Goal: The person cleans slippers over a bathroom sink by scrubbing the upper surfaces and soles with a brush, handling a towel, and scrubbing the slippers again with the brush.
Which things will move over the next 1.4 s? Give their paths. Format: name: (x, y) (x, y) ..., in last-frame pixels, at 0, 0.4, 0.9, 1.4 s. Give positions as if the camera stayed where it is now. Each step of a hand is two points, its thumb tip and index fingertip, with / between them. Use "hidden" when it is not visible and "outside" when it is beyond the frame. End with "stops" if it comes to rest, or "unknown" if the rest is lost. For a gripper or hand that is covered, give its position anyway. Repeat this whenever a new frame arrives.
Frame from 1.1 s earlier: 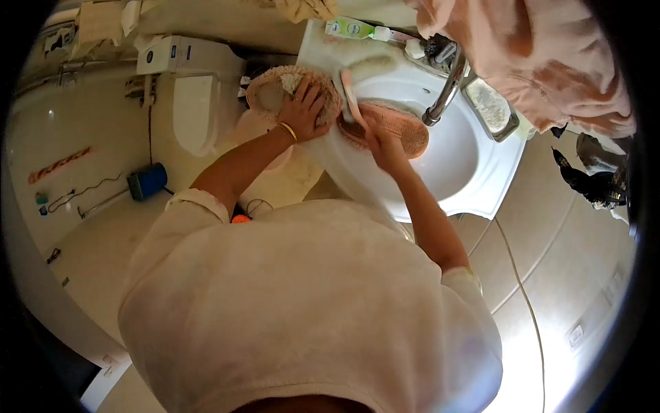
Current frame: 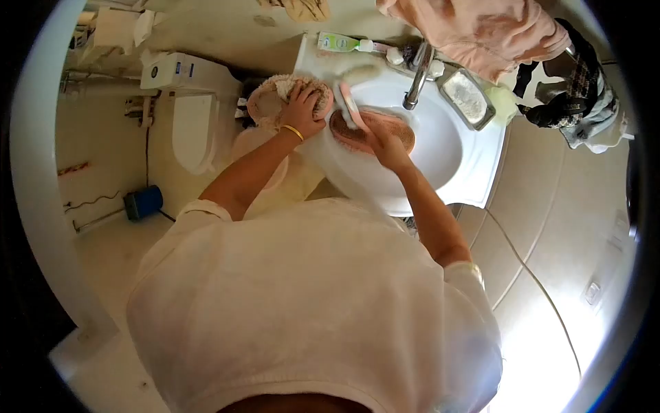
pink fluffy slipper: (290, 100) (292, 86) (371, 141) (366, 144)
pink scrub brush: (354, 109) (409, 153) (429, 162) (365, 135)
left hand: (322, 116)/(317, 92) (292, 106)/(284, 99) (342, 129)/(348, 120) (330, 118)/(346, 116)
right hand: (370, 135)/(367, 120) (421, 186)/(422, 178) (439, 194)/(442, 177) (389, 158)/(380, 142)

